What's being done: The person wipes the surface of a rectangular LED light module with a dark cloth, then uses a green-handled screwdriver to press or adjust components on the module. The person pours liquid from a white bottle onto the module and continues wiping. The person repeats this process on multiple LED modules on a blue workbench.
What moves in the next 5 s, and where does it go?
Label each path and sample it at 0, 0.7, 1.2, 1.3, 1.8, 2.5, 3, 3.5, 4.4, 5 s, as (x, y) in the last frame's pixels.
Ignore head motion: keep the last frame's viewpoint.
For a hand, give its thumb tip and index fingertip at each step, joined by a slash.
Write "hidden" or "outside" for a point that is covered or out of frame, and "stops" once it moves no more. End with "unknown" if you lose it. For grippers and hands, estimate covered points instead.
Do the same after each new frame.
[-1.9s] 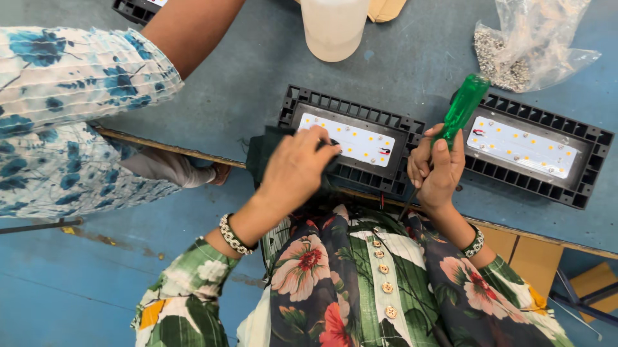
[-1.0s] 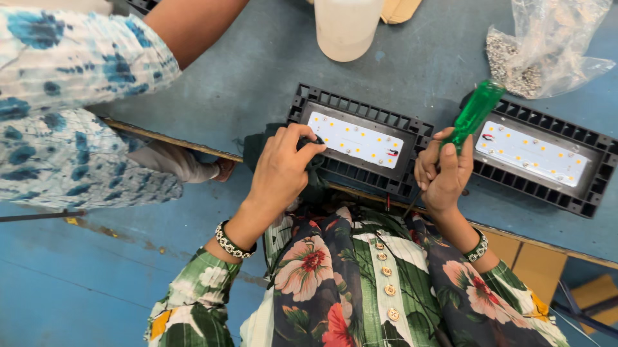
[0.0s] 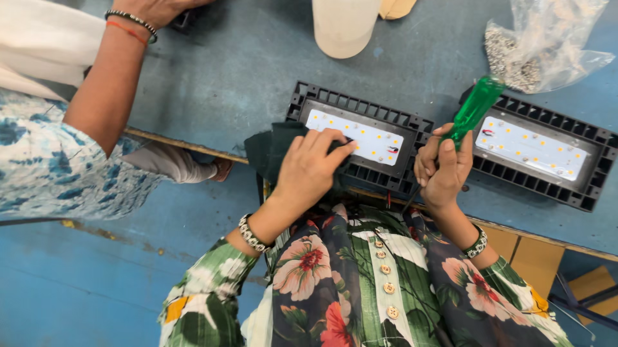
dark green cloth: (272, 152) (274, 152) (273, 151) (275, 153) (292, 149) (300, 154) (289, 153) (246, 152) (298, 168) (250, 165)
green-handled screwdriver: (453, 139) (454, 139) (452, 138) (452, 138) (455, 138) (450, 138) (450, 137) (442, 139) (445, 138) (436, 190)
left hand: (333, 156)/(352, 143) (331, 164)/(348, 148) (337, 145)/(350, 129) (336, 149)/(350, 133) (356, 160)/(372, 143) (363, 169)/(386, 155) (345, 171)/(367, 158) (298, 150)/(319, 129) (341, 204)/(366, 197) (235, 151)/(223, 130)
right hand: (450, 139)/(438, 133) (450, 141)/(438, 134) (450, 141)/(438, 134) (450, 140)/(437, 134) (449, 140)/(438, 133) (447, 139)/(435, 132) (446, 141)/(435, 133) (438, 141)/(430, 132) (439, 140)/(430, 131) (411, 180)/(421, 184)

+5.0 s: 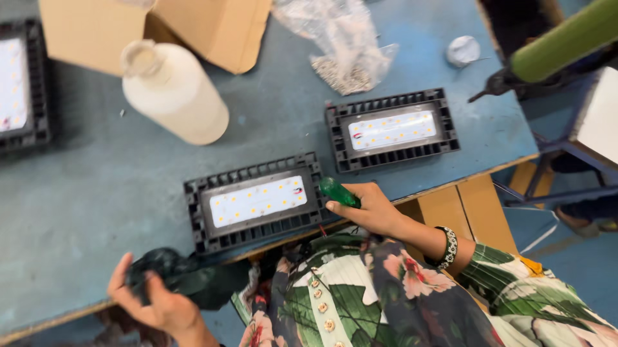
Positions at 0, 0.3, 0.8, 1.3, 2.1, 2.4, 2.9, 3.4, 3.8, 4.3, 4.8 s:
dark green cloth: (179, 276) (189, 255) (198, 251) (203, 253) (207, 256) (208, 253) (209, 251) (216, 252) (223, 253) (213, 259) (209, 261)
green-handled screwdriver: (351, 201) (345, 201) (338, 192) (339, 192) (328, 185) (344, 173) (448, 102) (409, 28) outside outside (450, 127)
black rectangular LED module: (258, 202) (257, 206) (259, 199) (261, 203) (256, 204) (259, 167) (424, 10) outside outside stops
left hand: (155, 273)/(131, 260) (166, 234)/(157, 224) (172, 225)/(167, 218) (173, 225)/(169, 216) (171, 228)/(165, 219) (174, 228)/(171, 218) (178, 226)/(172, 216) (186, 228)/(181, 217) (193, 228)/(188, 218) (182, 234)/(176, 223) (188, 234)/(181, 219)
right hand: (328, 204)/(339, 203) (326, 208)/(332, 211) (320, 198)/(321, 185) (318, 198)/(321, 191) (309, 199)/(306, 196) (326, 160)/(316, 167) (444, 75)/(424, 74) outside outside outside (410, 129)/(421, 123)

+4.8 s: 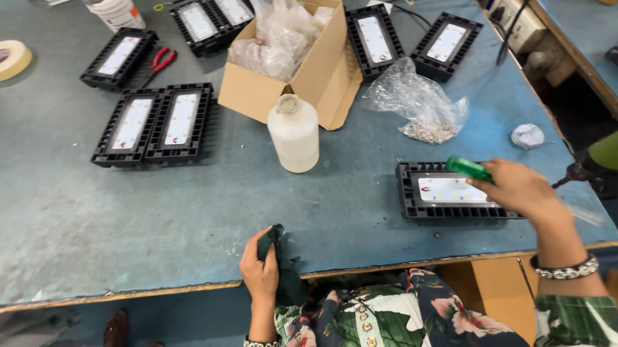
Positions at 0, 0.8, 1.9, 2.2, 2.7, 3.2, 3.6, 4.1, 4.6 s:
dark green cloth: (282, 268) (281, 267) (286, 254) (276, 254) (307, 239) (299, 248) (310, 235) (311, 231) (313, 229)
green-handled screwdriver: (507, 183) (480, 195) (417, 210) (415, 211) (417, 214) (416, 210) stops
black rectangular LED module: (458, 191) (414, 203) (350, 222) (349, 223) (355, 224) (350, 223) (353, 221) stops
left hand: (270, 242)/(268, 229) (267, 240)/(266, 229) (334, 250)/(347, 224) (320, 257)/(330, 231) (369, 240)/(381, 217) (363, 251)/(366, 219) (374, 243)/(379, 215) (381, 225)/(387, 206) (383, 224)/(385, 204)
right hand: (468, 181)/(478, 178) (449, 185)/(458, 184) (400, 196)/(397, 187) stops

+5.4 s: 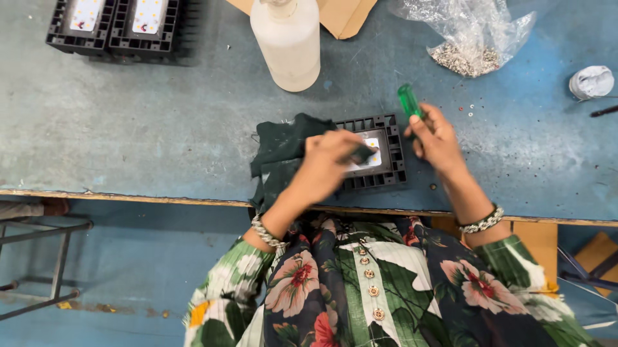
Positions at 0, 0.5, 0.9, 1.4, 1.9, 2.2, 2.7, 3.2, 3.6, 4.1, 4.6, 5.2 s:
dark green cloth: (288, 154) (247, 147) (260, 152) (255, 151) (259, 151) (259, 152) (225, 141) (283, 152) (253, 160) (270, 150) (283, 157) (219, 144)
green-handled screwdriver: (419, 123) (417, 89) stops
white plastic bottle: (287, 40) (287, 40) (266, 39) (270, 54) (265, 49) (267, 75) (312, 54) stops
left hand: (355, 164)/(361, 151) (208, 138)/(237, 125) (234, 139)/(250, 134) (235, 135)/(246, 129) (237, 136)/(250, 132) (237, 137)/(249, 134) (184, 115)/(199, 110) (363, 147)/(377, 129) (305, 161)/(313, 139) (334, 153)/(346, 135) (361, 149)/(366, 133) (266, 153)/(268, 149)
right hand: (410, 118)/(411, 104) (319, 83)/(352, 13) (256, 73)/(282, 7) (278, 78)/(253, 58) (278, 66)/(243, 70) (284, 102)/(264, 47) (328, 73)/(354, 18) (409, 130)/(413, 121) (399, 136)/(400, 126) (401, 134)/(400, 125) (400, 133)/(399, 125) (394, 137)/(396, 127)

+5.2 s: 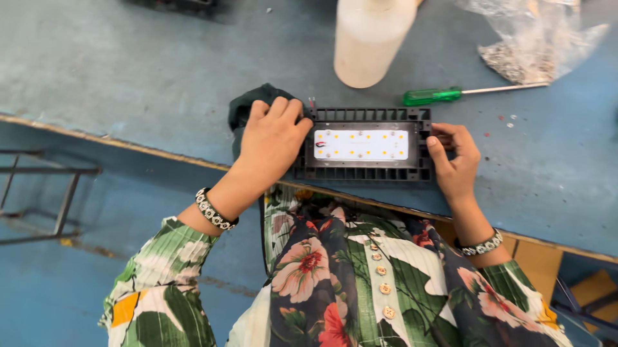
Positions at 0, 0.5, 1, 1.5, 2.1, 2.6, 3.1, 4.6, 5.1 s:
dark green cloth: (253, 114) (260, 140) (260, 140) (311, 168) (275, 151) (309, 167) (300, 173) (293, 173) (302, 175)
green-handled screwdriver: (469, 92) (469, 92) (469, 92) (469, 92) (469, 92) (469, 92) (469, 92) (469, 95) (472, 108)
left hand: (300, 131)/(302, 127) (303, 175)/(310, 160) (300, 178)/(313, 166) (407, 169)/(415, 158) (320, 179)/(333, 166) (383, 176)/(398, 164) (359, 187)/(378, 163) (329, 196)/(340, 168) (385, 208)/(391, 171)
right hand: (431, 137)/(435, 127) (417, 149)/(434, 123) (416, 149)/(432, 124) (418, 147)/(431, 125) (421, 145)/(431, 124) (435, 134)/(432, 123) (432, 135)/(428, 125) (448, 102)/(451, 84) (432, 103)/(437, 84)

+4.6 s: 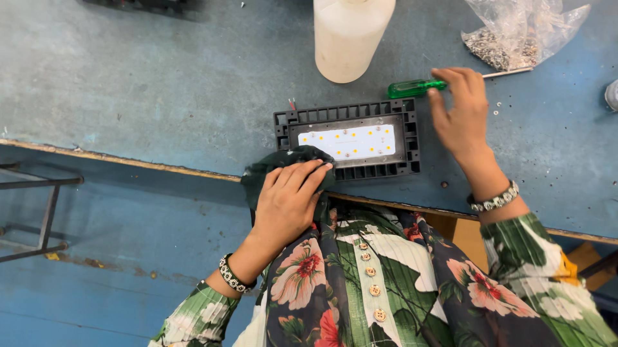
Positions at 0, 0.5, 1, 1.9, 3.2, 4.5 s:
dark green cloth: (280, 172) (290, 174) (312, 172) (347, 172) (418, 160) (415, 187)
green-handled screwdriver: (454, 82) (455, 96) (546, 165) (494, 203) (559, 100) (571, 204)
black rectangular LED module: (347, 143) (347, 143) (347, 143) (349, 137) (395, 120) (395, 118)
left hand: (319, 193)/(328, 164) (376, 202)/(380, 165) (364, 186)/(362, 162) (344, 175)/(310, 113) (393, 197)/(379, 134) (399, 161)/(408, 153)
right hand: (434, 90)/(437, 72) (418, 92)/(422, 72) outside/(586, 158) (601, 278)/(504, 216) (594, 70)/(562, 109) outside/(594, 223)

